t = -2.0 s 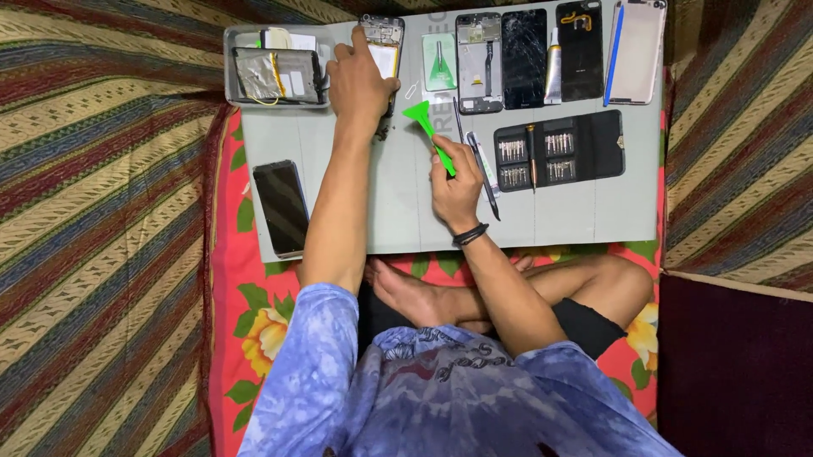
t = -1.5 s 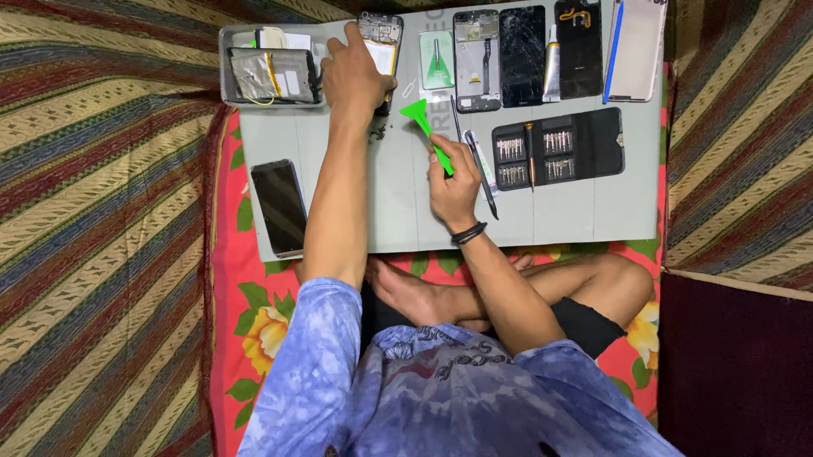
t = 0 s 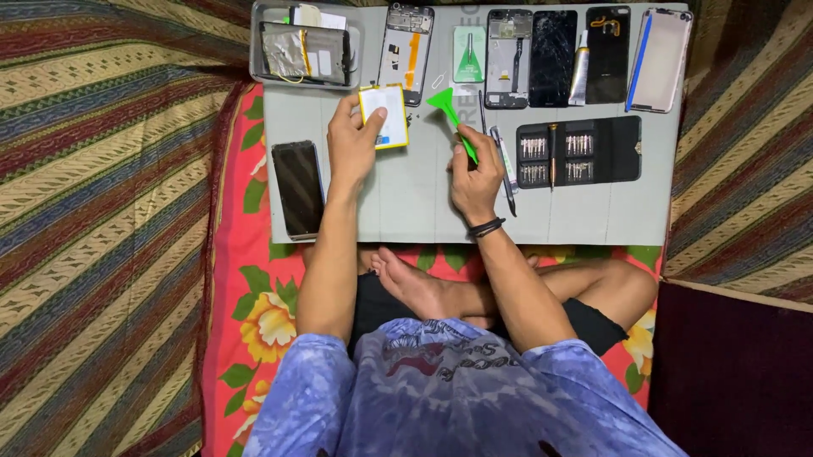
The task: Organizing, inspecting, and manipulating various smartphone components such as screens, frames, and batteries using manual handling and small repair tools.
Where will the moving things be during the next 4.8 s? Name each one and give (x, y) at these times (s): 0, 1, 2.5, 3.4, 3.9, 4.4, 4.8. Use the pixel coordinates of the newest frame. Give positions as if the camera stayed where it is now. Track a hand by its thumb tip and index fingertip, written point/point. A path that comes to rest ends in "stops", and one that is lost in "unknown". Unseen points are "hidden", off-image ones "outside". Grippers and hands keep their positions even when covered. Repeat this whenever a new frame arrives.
white battery with yellow edges: (384, 117) (400, 57) (401, 64) stops
green plastic pry tool: (456, 123) (451, 121) (457, 125) (433, 127) (431, 136) (437, 133) (433, 126)
left hand: (378, 111)/(369, 97) (388, 52)/(377, 32) (368, 165)/(368, 160) stops
right hand: (461, 142)/(458, 124) (456, 149)/(455, 127) (461, 128)/(464, 123) (436, 126)/(436, 124) (432, 137)/(435, 133) (439, 139)/(440, 134) (433, 124)/(437, 126)

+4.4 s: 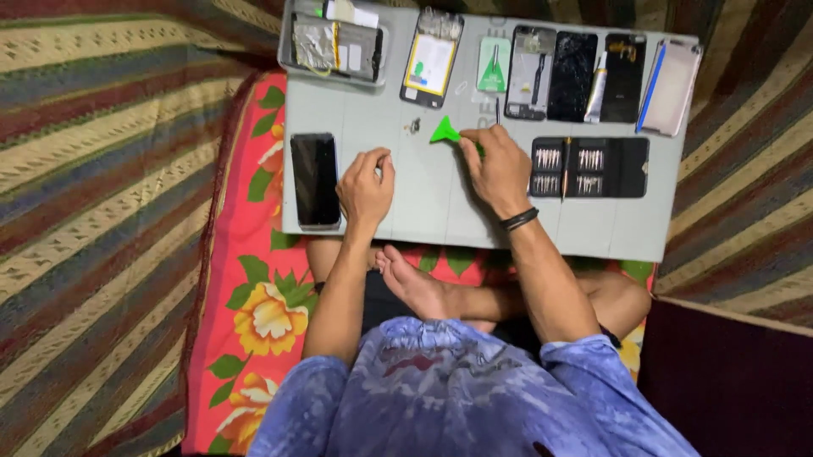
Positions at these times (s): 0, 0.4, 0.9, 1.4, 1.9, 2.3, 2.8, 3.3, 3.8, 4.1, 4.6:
green plastic pry tool: (461, 137) (456, 130) (458, 124) (462, 147) (477, 196) (476, 162) (455, 141) (463, 237) (450, 188) (445, 220) (458, 180)
right hand: (463, 143)/(463, 138) (457, 128)/(459, 130) (458, 120)/(458, 119) (462, 146)/(462, 144) (476, 200)/(474, 194) (478, 168)/(476, 161) (456, 145)/(455, 142) (462, 242)/(460, 234) (450, 196)/(449, 185) (443, 224)/(447, 219) (457, 183)/(457, 179)

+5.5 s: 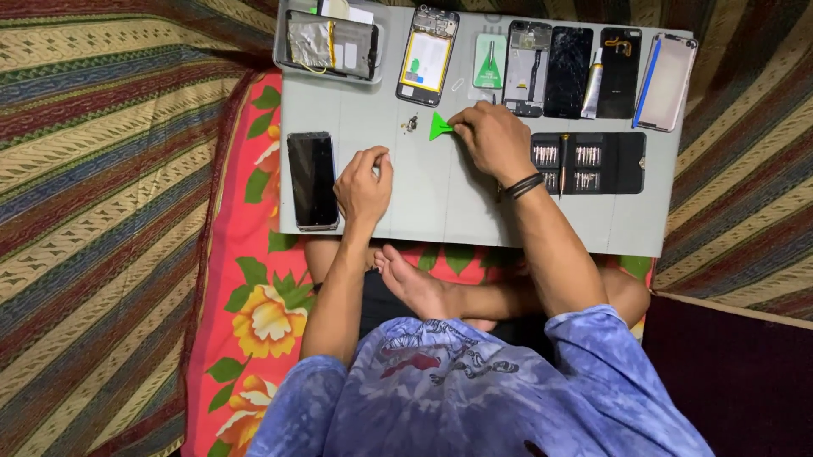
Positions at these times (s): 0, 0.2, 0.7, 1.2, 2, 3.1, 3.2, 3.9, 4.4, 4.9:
green plastic pry tool: (457, 128) (452, 124) (446, 119) (452, 127) (456, 140) (448, 201) (449, 200) (463, 188) (452, 181) (445, 175)
left hand: (384, 157)/(385, 153) (385, 157)/(385, 153) (385, 157)/(385, 153) (385, 156)/(386, 153) (385, 157)/(386, 152) (423, 195)/(424, 188) (424, 194)/(423, 190) (407, 157)/(404, 168) (437, 184)/(423, 159) (427, 172)/(413, 163)
right hand: (458, 125)/(456, 125) (449, 121)/(449, 120) (446, 116)/(445, 114) (454, 127)/(451, 125) (457, 132)/(454, 129) (439, 203)/(440, 200) (440, 205)/(439, 200) (454, 193)/(450, 183) stops

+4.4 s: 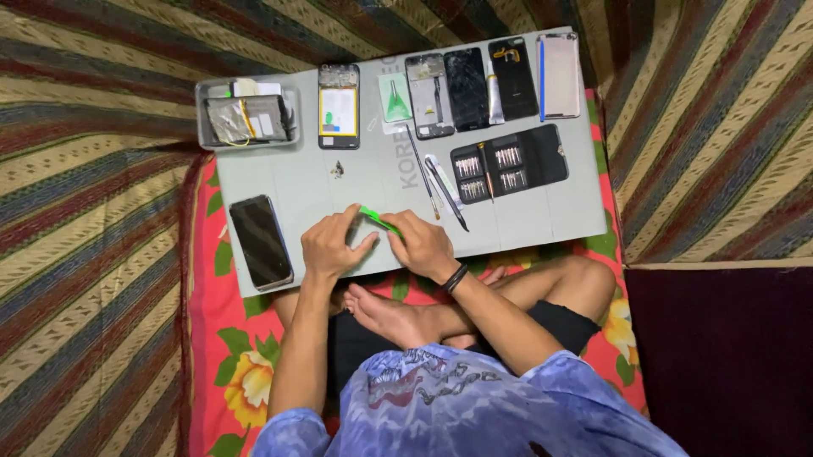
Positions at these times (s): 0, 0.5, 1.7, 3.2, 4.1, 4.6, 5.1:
black tweezers: (448, 198) (448, 198) (456, 182) (429, 242) (440, 173) (448, 194) (439, 209)
left hand: (375, 225)/(356, 204) (363, 216)/(349, 210) (355, 210)/(344, 203) (408, 229)/(407, 225) (383, 223)/(380, 214) (431, 214)/(427, 207) (431, 214)/(429, 212)
right hand: (391, 227)/(383, 215) (390, 230)/(384, 216) (468, 211)/(471, 198) (437, 250)/(430, 249) (439, 186)/(450, 180) (441, 205)/(453, 189) (442, 222)/(449, 209)

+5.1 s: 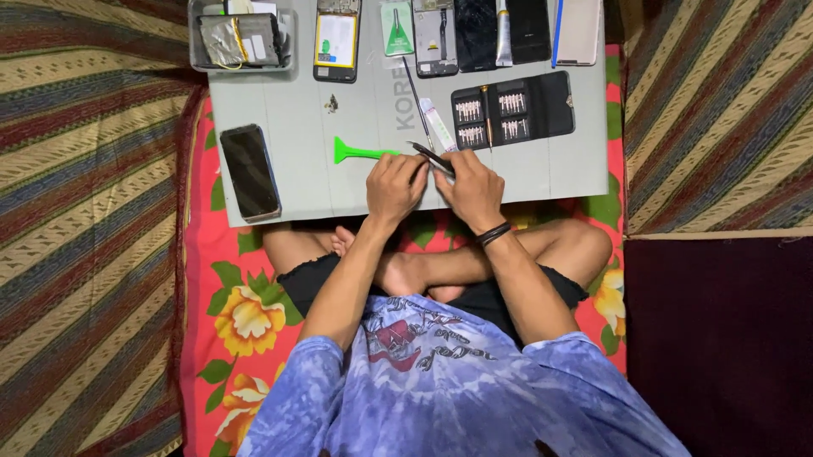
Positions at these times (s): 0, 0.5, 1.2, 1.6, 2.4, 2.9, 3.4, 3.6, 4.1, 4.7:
black tweezers: (434, 159) (436, 156) (496, 135) (497, 138) (483, 184) (474, 187) (468, 183) (468, 183) (463, 185) (460, 191)
left hand: (426, 165)/(424, 162) (426, 167)/(425, 164) (446, 163)/(439, 151) (434, 161)/(437, 154) (419, 170)/(413, 157) (429, 180)/(424, 165) (432, 181)/(428, 164) (434, 177)/(433, 158) (431, 173)/(430, 159) (437, 185)/(429, 158)
right hand: (437, 174)/(445, 160) (440, 175)/(447, 163) (470, 157)/(472, 148) (476, 150)/(479, 142) (460, 185)/(463, 182) (463, 189)/(461, 187) (459, 188)/(454, 183) (451, 193)/(449, 185) (444, 201)/(444, 192) (443, 198)/(443, 200)

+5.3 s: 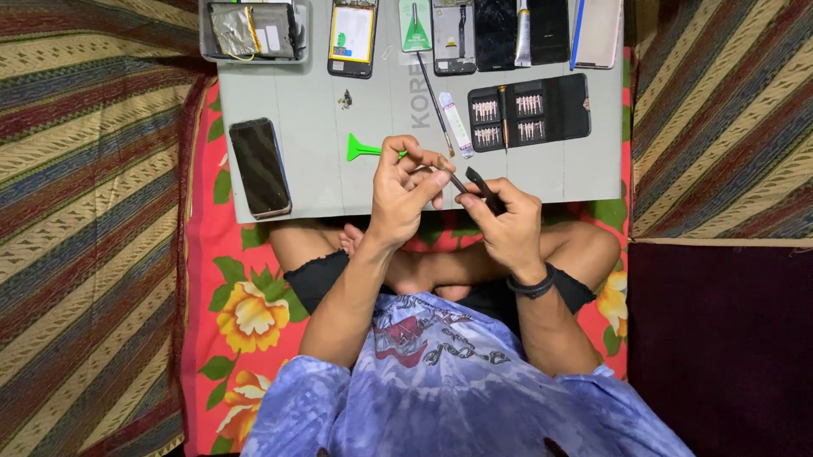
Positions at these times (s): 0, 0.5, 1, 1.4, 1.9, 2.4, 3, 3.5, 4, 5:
green plastic pry tool: (377, 151) (377, 151) (377, 151) (377, 151) (389, 155) (378, 149) (389, 159) (386, 163) stops
black tweezers: (483, 189) (474, 184) (450, 161) (448, 165) (453, 158) (446, 140) (434, 130) stops
thin clear plastic sleeve: (436, 168) (444, 168) (362, 136) (308, 115) (309, 123) stops
left hand: (442, 174)/(418, 152) (444, 176)/(437, 159) (329, 134)/(329, 130) (321, 114)/(310, 102) (396, 166)/(394, 148) (388, 152)/(385, 143) (397, 160)/(394, 152) (378, 157)/(374, 149) (293, 176)/(242, 151) (276, 162)/(235, 136)
right hand: (463, 195)/(465, 191) (453, 194)/(456, 191) (443, 171)/(442, 168) (444, 172)/(445, 169) (449, 168)/(452, 160) (445, 164)/(446, 140) (431, 163)/(430, 146) stops

